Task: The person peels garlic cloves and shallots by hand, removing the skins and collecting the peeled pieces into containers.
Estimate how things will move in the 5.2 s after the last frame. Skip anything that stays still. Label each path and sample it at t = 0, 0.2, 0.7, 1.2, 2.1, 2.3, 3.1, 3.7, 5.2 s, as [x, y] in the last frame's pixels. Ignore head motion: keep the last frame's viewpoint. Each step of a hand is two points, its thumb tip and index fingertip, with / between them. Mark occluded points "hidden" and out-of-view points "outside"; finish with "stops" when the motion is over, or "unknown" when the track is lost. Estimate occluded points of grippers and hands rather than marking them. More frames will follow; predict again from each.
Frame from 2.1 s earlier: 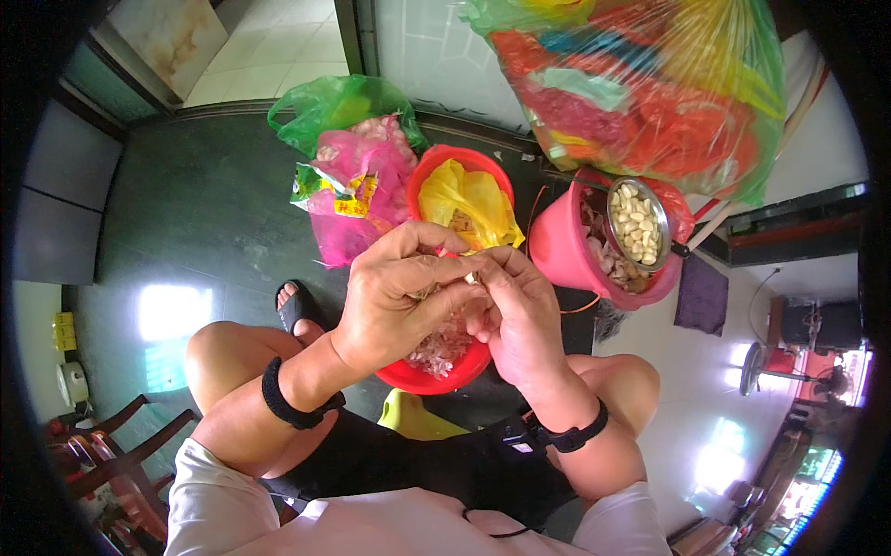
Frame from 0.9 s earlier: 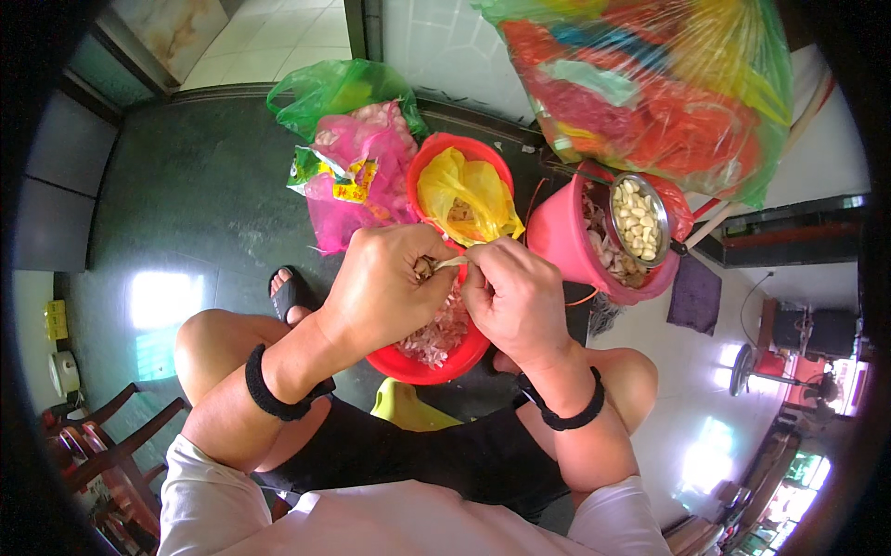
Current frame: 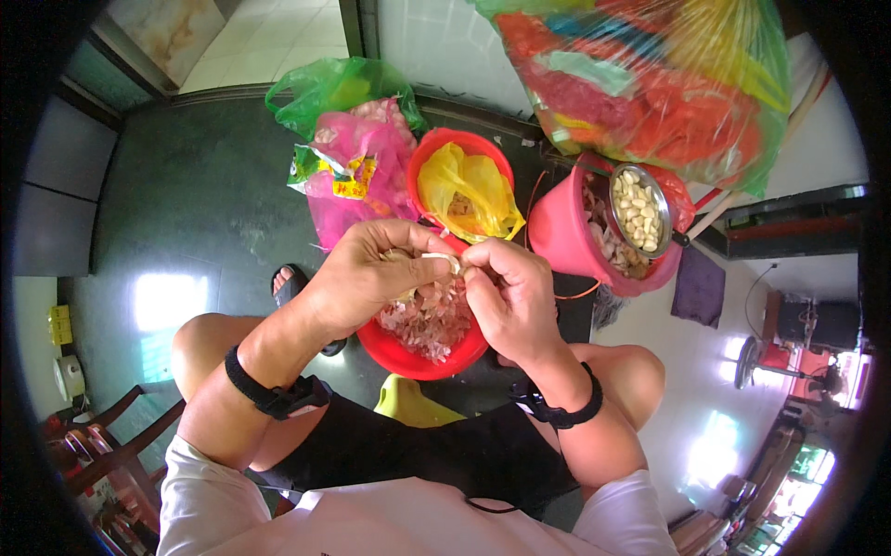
small garlic clove: [448, 261] [454, 254] [460, 255] [473, 250] [465, 251] [452, 230] [467, 261] [458, 223] [475, 257]
garlic bulb: [400, 267] [402, 282] [401, 256] [411, 252] [420, 284] [418, 276] [423, 275] [427, 273] hidden
left hand: [447, 265]/[450, 264] [442, 250]/[456, 247] [448, 256]/[453, 255] [461, 250]/[468, 234] [452, 262]/[468, 253] [445, 240]/[459, 230] [449, 267]/[459, 250] [444, 231]/[462, 217] [456, 266]/[470, 248]
right hand: [470, 273]/[469, 274] [467, 270]/[468, 269] [472, 262]/[473, 256] [478, 257]/[477, 260] [483, 279]/[486, 281] [480, 280]/[480, 280] [484, 261]/[489, 256] [479, 267]/[486, 262] [488, 255]/[486, 259]

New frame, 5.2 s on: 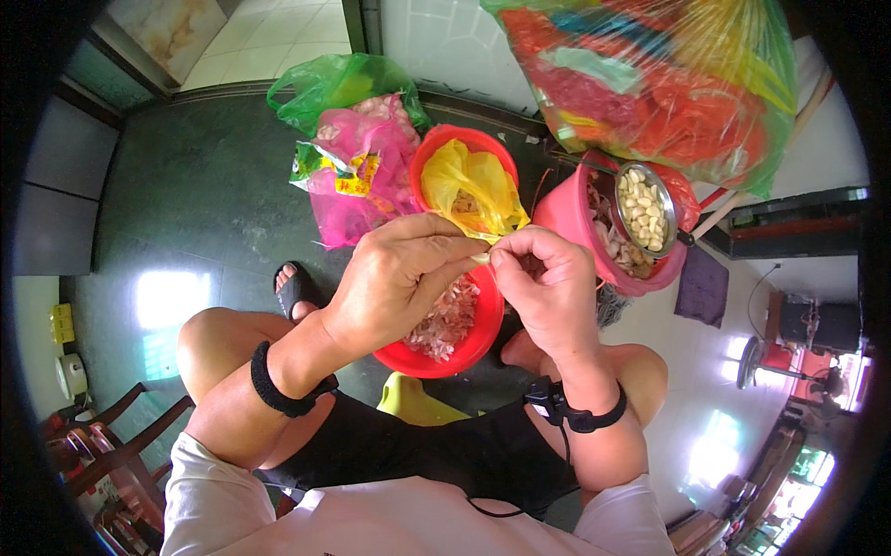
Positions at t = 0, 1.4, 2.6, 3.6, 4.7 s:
small garlic clove: [480, 257] [476, 250] [455, 230] [467, 249] [442, 234]
garlic bulb: hidden hidden [405, 238] [406, 263] [411, 269]
left hand: [461, 266]/[475, 248] [464, 260]/[477, 231] [447, 242]/[458, 222] [463, 257]/[471, 236] [435, 241]/[454, 215]
right hand: [493, 255]/[491, 259] [489, 249]/[494, 241] [509, 249]/[505, 252] [490, 248]/[482, 256] [498, 263]/[491, 272]

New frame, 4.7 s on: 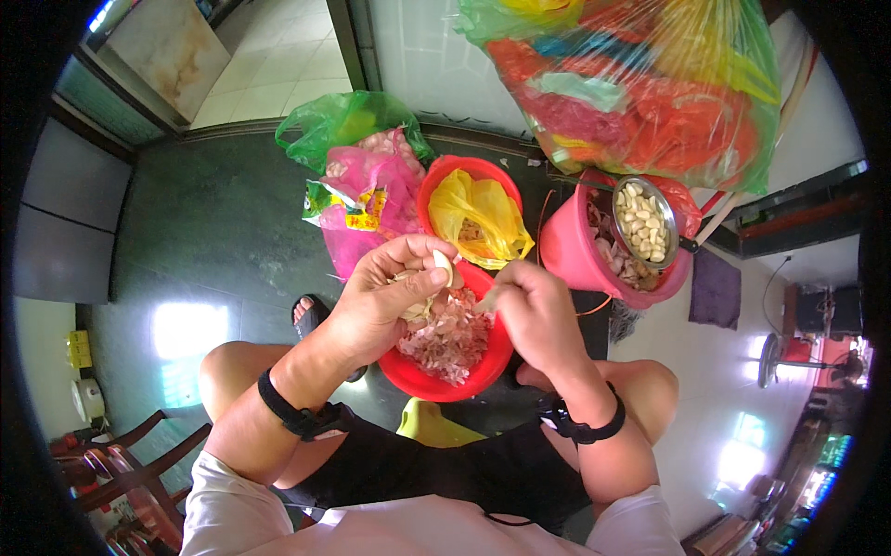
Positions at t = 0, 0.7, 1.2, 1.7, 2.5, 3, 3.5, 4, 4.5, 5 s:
small garlic clove: [443, 265] [465, 289] [602, 230] hidden hidden hidden hidden hidden hidden hidden
garlic bulb: [416, 299] [440, 310] [471, 305] [476, 289] [448, 282] [443, 280] [453, 272] [453, 270] [449, 270] [445, 271]
left hand: [436, 273]/[453, 248] [459, 290]/[459, 294] [479, 279]/[496, 268] [463, 298]/[494, 238] [452, 307]/[464, 227] [453, 305]/[460, 215] [457, 294]/[464, 222] [469, 295]/[471, 237] [463, 286]/[463, 237] [460, 286]/[457, 246]
right hand: [500, 289]/[493, 297] [462, 317]/[474, 286] [599, 238]/[597, 235] [507, 298]/[517, 260] [463, 305]/[466, 286] [458, 305]/[459, 291] [478, 263]/[477, 254] [458, 280]/[468, 259] [464, 263]/[461, 255] [467, 262]/[460, 249]

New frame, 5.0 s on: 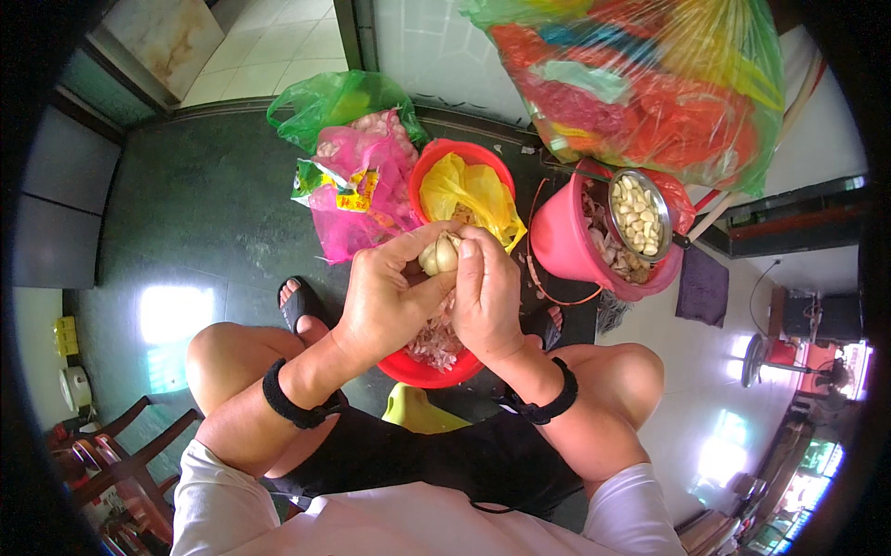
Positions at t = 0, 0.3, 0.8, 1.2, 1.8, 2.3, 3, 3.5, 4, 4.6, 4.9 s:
garlic bulb: [440, 254] [443, 251] [446, 250] [442, 248] [442, 270] [430, 256] [423, 253] [420, 252] [419, 254] [400, 247] [423, 268]
slender garlic clove: hidden hidden hidden hidden hidden hidden hidden [446, 248] [464, 250] [468, 246] [462, 259]
left hand: [455, 270]/[454, 229] [462, 269]/[459, 224] [446, 272]/[449, 246] [424, 267]/[439, 238] [457, 282]/[480, 225] [452, 275]/[457, 225] [452, 265]/[446, 230] [451, 266]/[446, 235] [467, 268]/[466, 232] [442, 251]/[447, 234] [456, 269]/[457, 246]
right hand: [463, 246]/[456, 233] [484, 233]/[463, 228] [490, 224]/[461, 227] [494, 224]/[467, 230] [478, 221]/[463, 228] [464, 256]/[447, 235] [456, 256]/[450, 242] [459, 255]/[454, 245] [489, 229]/[471, 236] [484, 240]/[472, 235] [476, 243]/[477, 230]

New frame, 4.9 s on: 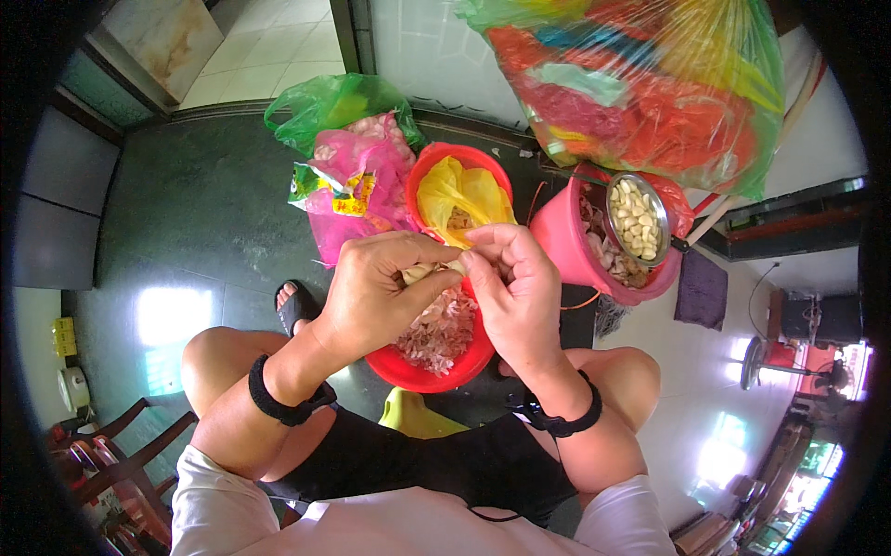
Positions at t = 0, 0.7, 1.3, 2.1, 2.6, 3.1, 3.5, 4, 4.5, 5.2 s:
garlic bulb: [416, 274] [403, 269] [405, 264] [405, 265] [404, 264] [403, 263] [402, 262] [405, 279] [399, 277] [409, 260]
slender garlic clove: [455, 265] [450, 266] [456, 267] [455, 255] [457, 256] [454, 249] [452, 243] [455, 263] [458, 273] [459, 256]
left hand: [450, 275]/[450, 252] [434, 273]/[429, 266] [448, 274]/[449, 273] [444, 259]/[458, 262] [439, 268]/[446, 250] [438, 273]/[441, 260] [441, 255]/[454, 247] [443, 271]/[448, 255] [439, 275]/[446, 262] [444, 265]/[451, 248]
right hand: [470, 249]/[471, 236] [467, 267]/[468, 259] [468, 274]/[466, 273] [471, 275]/[472, 274] [474, 262]/[476, 252] [467, 265]/[471, 255] [471, 262]/[482, 259] [475, 263]/[475, 251] [473, 271]/[474, 269] [468, 264]/[473, 263]

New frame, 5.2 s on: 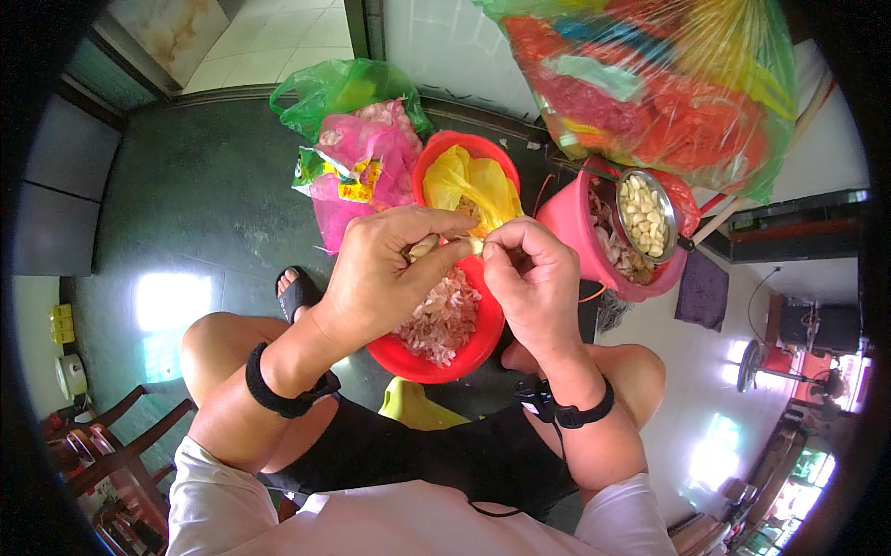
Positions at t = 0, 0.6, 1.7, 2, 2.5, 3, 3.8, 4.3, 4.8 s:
garlic bulb: [422, 247] [419, 254] [420, 255] [406, 249] [412, 249] [419, 265] [421, 269] stops
slender garlic clove: [473, 245] [471, 247] [472, 242] [456, 234] [466, 240] [467, 252] [472, 257] [475, 261] [454, 228]
left hand: [458, 253]/[465, 236] [461, 252]/[479, 243] [464, 257]/[468, 240] [449, 242]/[458, 234] [456, 249]/[462, 237] [455, 261]/[467, 242] [455, 264]/[466, 248] [465, 270]/[471, 258] [446, 233]/[464, 232]

